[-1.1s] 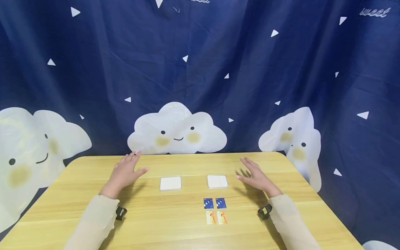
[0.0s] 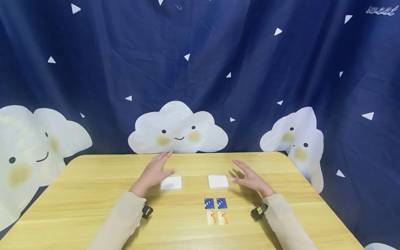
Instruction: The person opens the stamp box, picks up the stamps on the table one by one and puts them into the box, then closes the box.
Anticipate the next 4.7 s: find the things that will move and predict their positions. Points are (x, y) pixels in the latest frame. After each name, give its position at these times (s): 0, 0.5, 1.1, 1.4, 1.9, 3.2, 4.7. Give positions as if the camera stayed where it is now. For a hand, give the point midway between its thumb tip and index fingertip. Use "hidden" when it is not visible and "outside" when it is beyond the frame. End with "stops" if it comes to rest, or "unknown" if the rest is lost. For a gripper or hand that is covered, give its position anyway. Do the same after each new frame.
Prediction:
left hand: (172, 161) (184, 164) (194, 168) (198, 170) (205, 173) (209, 181) (210, 183)
right hand: (232, 170) (229, 173) (227, 176) (226, 178) (226, 179) (225, 182) (223, 183)

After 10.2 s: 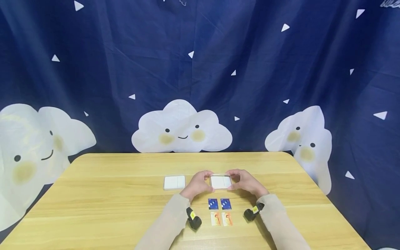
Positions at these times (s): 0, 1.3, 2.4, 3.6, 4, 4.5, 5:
clear plastic stamp box lid: (221, 180) (227, 173) (223, 168) stops
right hand: (226, 183) (233, 174) (228, 169) stops

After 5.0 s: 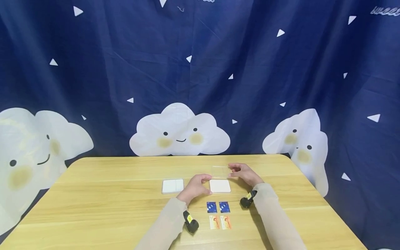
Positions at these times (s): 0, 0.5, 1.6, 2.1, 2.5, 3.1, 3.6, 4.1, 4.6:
left hand: (212, 187) (211, 186) (195, 179) (180, 178) (170, 177) (164, 179) (161, 183) (163, 186) (162, 187)
right hand: (228, 171) (229, 171) (212, 175) (199, 178) (191, 179) (183, 182) (180, 184) (179, 185) (178, 187)

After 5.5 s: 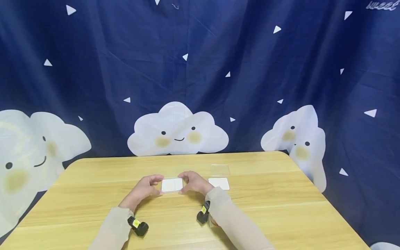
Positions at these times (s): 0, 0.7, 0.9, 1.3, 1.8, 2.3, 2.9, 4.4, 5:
clear plastic stamp box lid: (172, 185) (172, 184) (172, 184) (172, 184) (172, 184) (172, 183) (175, 177) (175, 169) (173, 171)
right hand: (177, 187) (177, 187) (177, 187) (176, 187) (177, 187) (178, 186) (181, 181) (180, 169) (178, 170)

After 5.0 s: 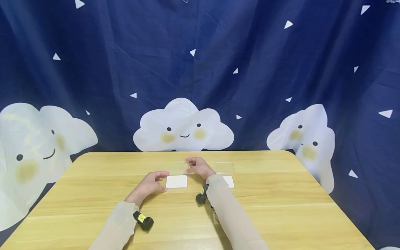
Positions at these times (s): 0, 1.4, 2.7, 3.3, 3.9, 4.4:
right hand: (183, 166) (187, 166) (204, 160) (215, 170) (224, 186) (227, 196)

